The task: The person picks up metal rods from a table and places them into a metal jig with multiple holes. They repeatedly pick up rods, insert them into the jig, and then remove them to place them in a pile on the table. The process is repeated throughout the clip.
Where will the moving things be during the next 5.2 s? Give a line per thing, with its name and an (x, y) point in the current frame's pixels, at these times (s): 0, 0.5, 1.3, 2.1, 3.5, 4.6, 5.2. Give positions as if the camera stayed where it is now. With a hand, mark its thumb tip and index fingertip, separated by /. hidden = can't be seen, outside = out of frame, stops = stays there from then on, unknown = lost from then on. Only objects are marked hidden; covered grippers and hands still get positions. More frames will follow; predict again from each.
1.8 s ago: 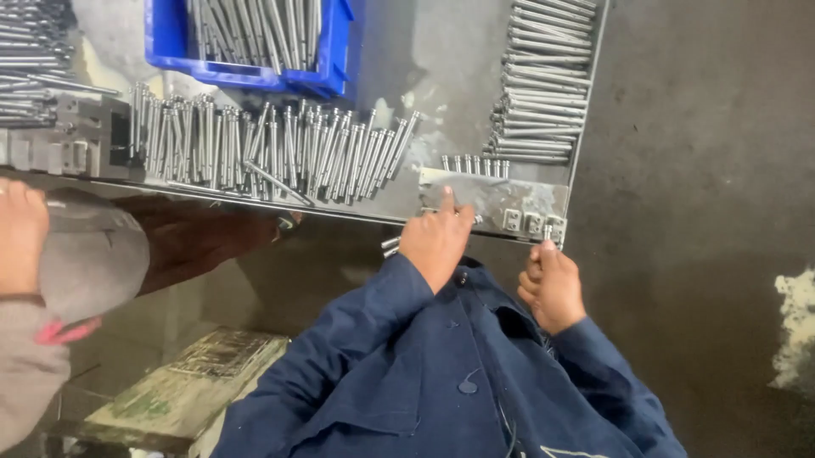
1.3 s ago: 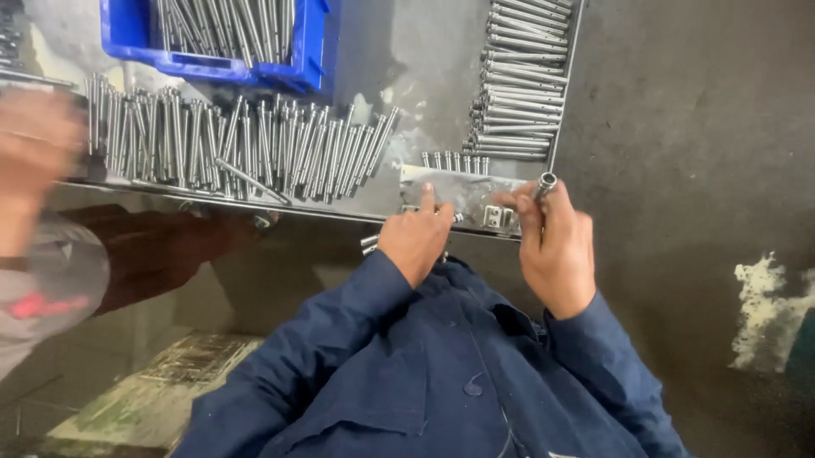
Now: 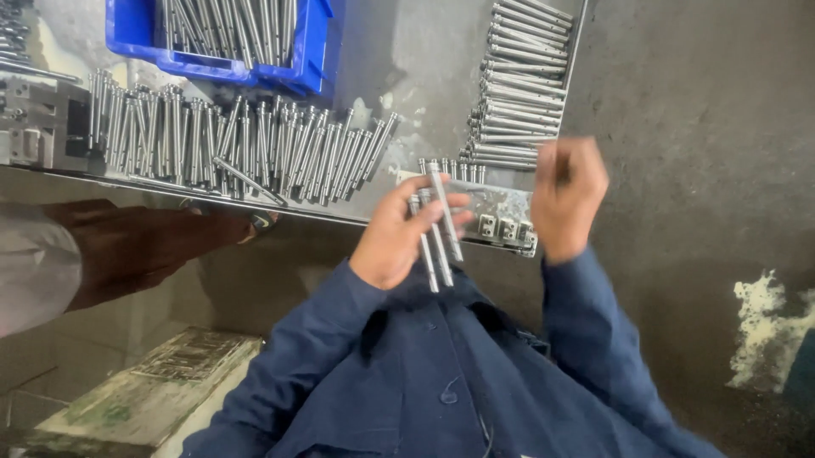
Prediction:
small bunch of steel rods: (434, 229) (446, 246) (438, 218) (384, 231) (406, 243) (374, 235) (391, 236)
steel rod: hidden (533, 249) (527, 252) (533, 244) (562, 197) hidden hidden
steel rod: hidden hidden hidden hidden hidden (537, 251) (577, 240)
left hand: (442, 205)/(446, 176) (448, 205)/(457, 178) (446, 222)/(452, 206) (437, 218)/(436, 219) (405, 195)/(416, 200) (456, 246)/(455, 215) (453, 233)/(452, 229)
right hand: (550, 146)/(541, 156) (537, 252)/(512, 248) (536, 237)/(511, 254) (532, 247)/(515, 264) (536, 184)/(524, 189) (540, 255)/(516, 258) (566, 245)/(549, 255)

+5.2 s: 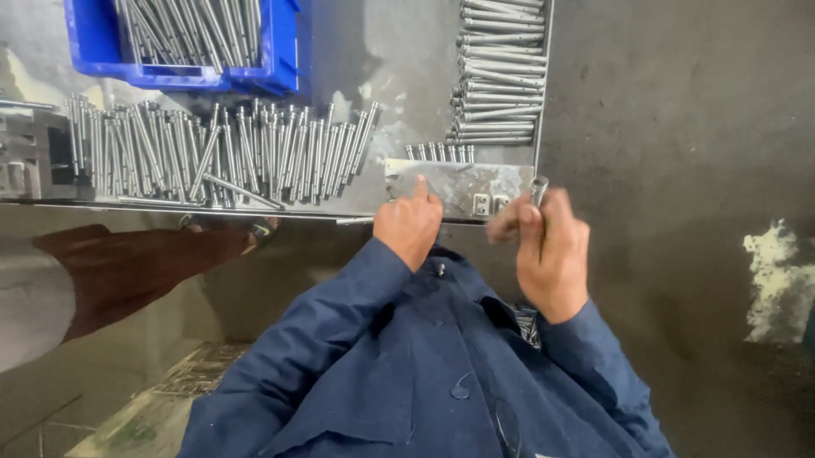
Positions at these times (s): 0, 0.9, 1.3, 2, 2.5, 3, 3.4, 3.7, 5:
small bunch of steel rods: (360, 221) (360, 224) (380, 187) hidden hidden hidden hidden hidden hidden
steel rod: (536, 198) (502, 179) (498, 57) hidden hidden hidden hidden hidden hidden
steel rod: hidden hidden hidden (531, 229) (521, 227) (531, 176) (492, 174) (557, 111) hidden
large bunch of steel rods: hidden hidden hidden hidden hidden hidden hidden (355, 162) (348, 142)
left hand: (423, 211)/(422, 208) (424, 211)/(423, 209) (408, 173)/(419, 168) (476, 213)/(472, 187) (452, 229)/(452, 191) (447, 217)/(446, 197) (449, 217)/(448, 198) (449, 229)/(446, 198) (368, 151)/(347, 142)
right hand: (524, 204)/(511, 218) (470, 169)/(474, 163) (500, 60)/(492, 51) (533, 237)/(514, 241) (524, 230)/(498, 237) (519, 178)/(533, 168) (476, 177)/(486, 171) (536, 115)/(531, 106) (534, 162)/(526, 157)

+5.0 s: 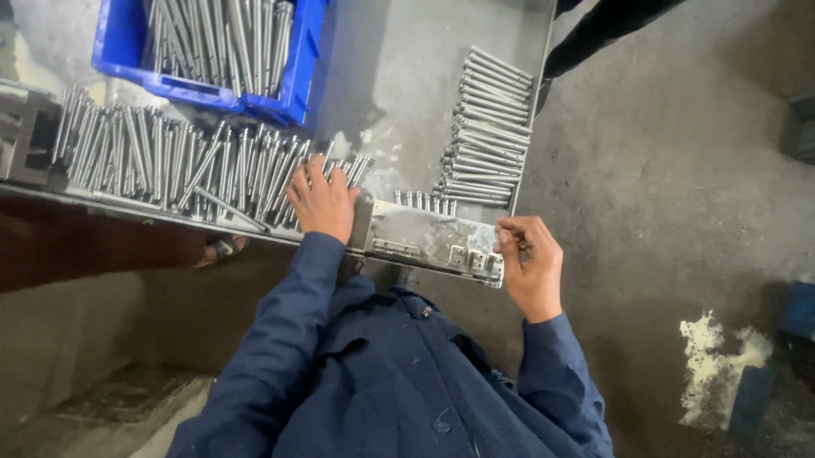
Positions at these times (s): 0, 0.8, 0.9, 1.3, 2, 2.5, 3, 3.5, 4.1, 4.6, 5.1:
large bunch of steel rods: (336, 181) (328, 172) (327, 174) (331, 167) (322, 163) (334, 168) (353, 200) (397, 266) (382, 268) (391, 259) (420, 256)
steel rod: hidden hidden hidden hidden hidden hidden hidden (481, 270) (500, 296) (503, 302) (510, 303)
left hand: (354, 192)/(336, 180) (345, 194)/(313, 146) (331, 176)/(309, 149) (329, 165)/(320, 154) (343, 168)/(306, 137) (353, 165)/(325, 149) (386, 170)/(354, 166) (425, 248)/(423, 238) (400, 254)/(387, 238) (414, 250)/(398, 237) (415, 268)/(415, 244)
right hand: (505, 228)/(499, 223) (504, 233)/(499, 228) (504, 240)/(500, 235) (493, 244)/(490, 238) (484, 248)/(478, 247) (478, 247)/(471, 245) (417, 219)/(414, 193) (509, 246)/(475, 262) (504, 301)/(481, 304) (508, 288)/(478, 304) (518, 277)/(490, 302)

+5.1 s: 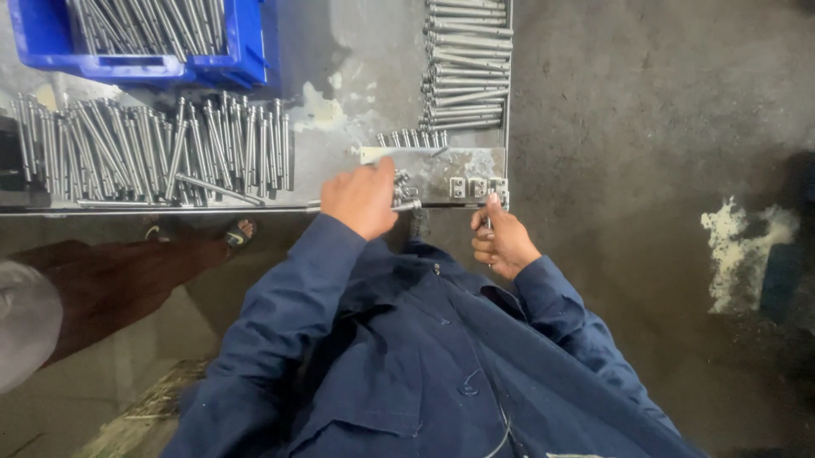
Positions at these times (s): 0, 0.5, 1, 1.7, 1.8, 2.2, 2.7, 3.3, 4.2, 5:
large bunch of steel rods: (392, 193) (391, 194) (389, 194) (398, 192) (398, 190) (346, 198) (342, 205) (364, 202) (380, 206) (391, 200)
steel rod: (492, 223) (489, 211) (488, 211) (523, 155) (502, 157) (453, 150) (491, 146) hidden hidden hidden
left hand: (390, 207)/(385, 183) (387, 199)/(384, 182) (386, 197)/(381, 183) (388, 193)/(386, 189) (396, 206)/(384, 186) (365, 197)/(357, 181) (362, 191)/(346, 179) (392, 192)/(377, 180) (402, 192)/(393, 181) (390, 222)/(381, 178)
right hand: (496, 195)/(472, 225) (490, 206)/(476, 221) (487, 206)/(475, 223) (503, 159)/(503, 156) (493, 150)/(502, 148) (437, 150)/(450, 147) (476, 150)/(471, 147) (484, 53)/(480, 73) (487, 214)/(464, 219) (486, 207)/(473, 222)

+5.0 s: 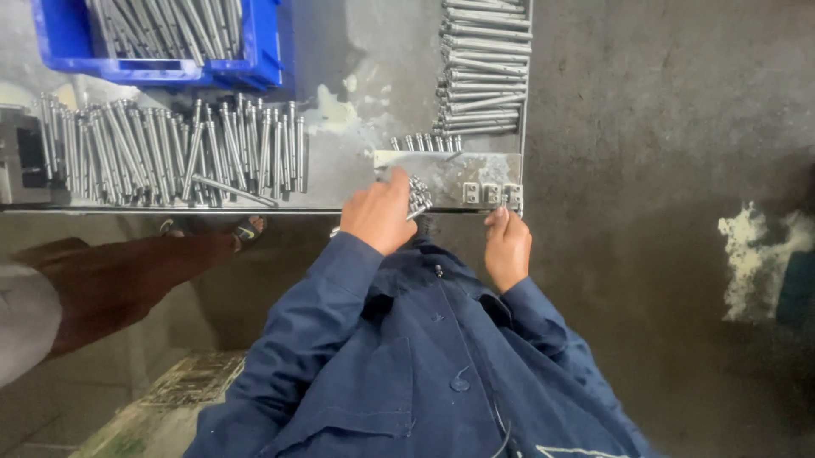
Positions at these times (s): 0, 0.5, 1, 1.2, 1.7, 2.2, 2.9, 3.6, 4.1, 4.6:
large bunch of steel rods: (407, 198) (405, 189) (360, 192) (359, 197) (366, 192) (365, 193) (370, 196) (393, 197) (408, 210) (385, 200)
steel rod: (503, 210) (535, 160) (461, 166) (528, 109) (483, 30) (491, 26) (485, 23) hidden hidden hidden
left hand: (407, 220)/(398, 176) (423, 210)/(407, 178) (393, 171)/(364, 165) (389, 174)/(360, 165) (386, 169)/(370, 163) (385, 170)/(370, 170) (393, 172)/(376, 172) (424, 173)/(400, 172) (435, 185)/(424, 178) (405, 175)/(392, 164)
right hand: (503, 207)/(489, 222) (517, 157)/(519, 154) (447, 164)/(453, 158) (509, 107)/(502, 125) (506, 32)/(500, 27) (537, 17)/(520, 17) (531, 22)/(527, 24) (524, 79)/(521, 68) (504, 217)/(481, 219) (496, 210)/(473, 213)

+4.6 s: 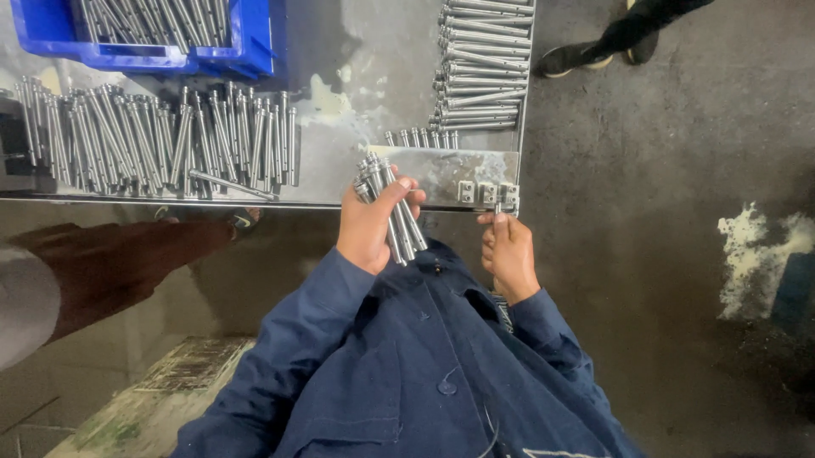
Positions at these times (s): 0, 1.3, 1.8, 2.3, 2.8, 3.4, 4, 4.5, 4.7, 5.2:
large bunch of steel rods: (390, 207) (362, 198) (383, 192) (432, 219) (405, 208) stops
steel rod: (498, 216) (494, 170) (478, 1) hidden hidden hidden hidden hidden hidden hidden
steel rod: hidden hidden hidden (484, 198) (501, 219) (506, 226) (507, 217) (514, 235) (508, 233) (507, 222)
left hand: (411, 183)/(397, 171) (377, 171)/(359, 161) (396, 167)/(391, 159) (460, 213)/(460, 188) (427, 195)/(422, 171) (407, 228)/(405, 194) (408, 229)/(404, 186) stops
right hand: (502, 216)/(478, 219) (462, 158)/(463, 153) (482, 11)/(479, 6) (474, 200)/(464, 209) (504, 218)/(479, 223) (516, 207)/(485, 221) (512, 202)/(485, 220) (522, 208)/(498, 226) (509, 212)/(491, 224) (513, 203)/(485, 228)

